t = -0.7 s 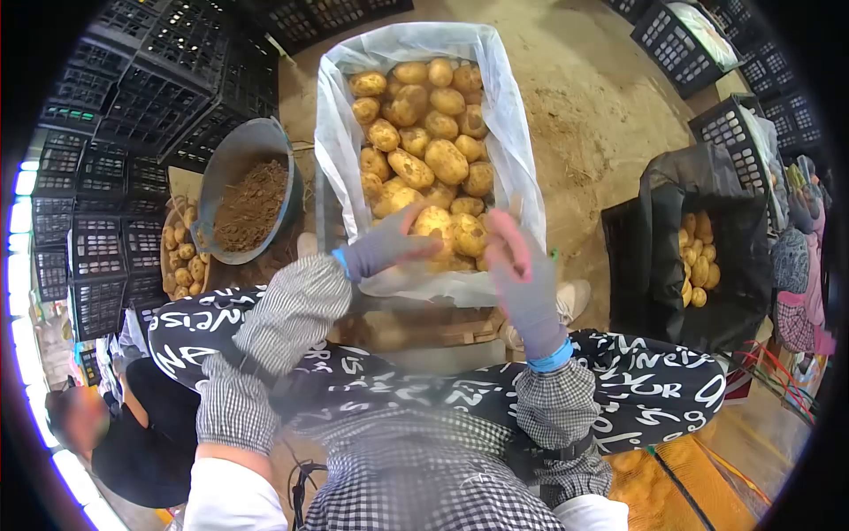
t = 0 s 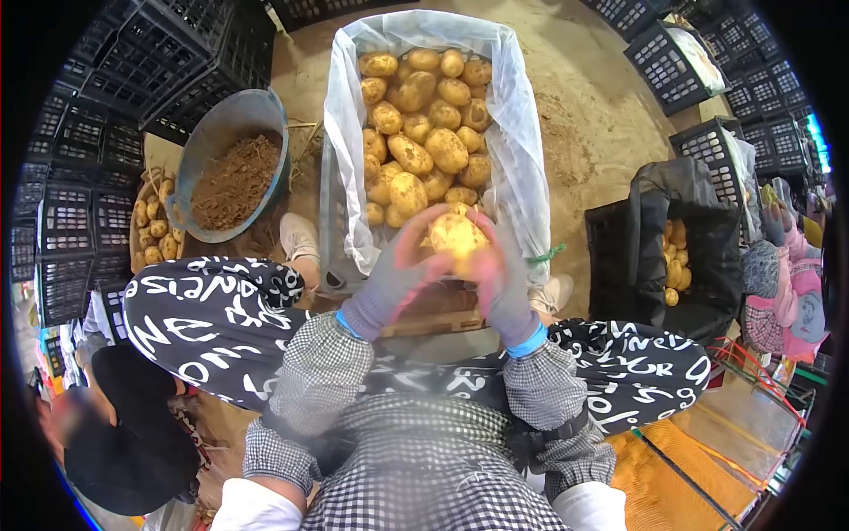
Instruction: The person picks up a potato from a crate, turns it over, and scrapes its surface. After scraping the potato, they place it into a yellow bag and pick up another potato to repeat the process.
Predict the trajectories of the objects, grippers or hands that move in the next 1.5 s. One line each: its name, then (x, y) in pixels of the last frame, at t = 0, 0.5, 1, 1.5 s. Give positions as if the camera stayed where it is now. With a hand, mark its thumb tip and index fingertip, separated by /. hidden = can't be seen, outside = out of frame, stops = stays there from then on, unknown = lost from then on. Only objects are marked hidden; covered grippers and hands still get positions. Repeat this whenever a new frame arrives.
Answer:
left hand: (455, 260)/(447, 209) (452, 255)/(446, 207) (457, 248)/(461, 213) (431, 238)/(444, 224)
right hand: (468, 250)/(479, 214) (463, 251)/(467, 210) (468, 254)/(472, 213) (483, 229)/(471, 212)

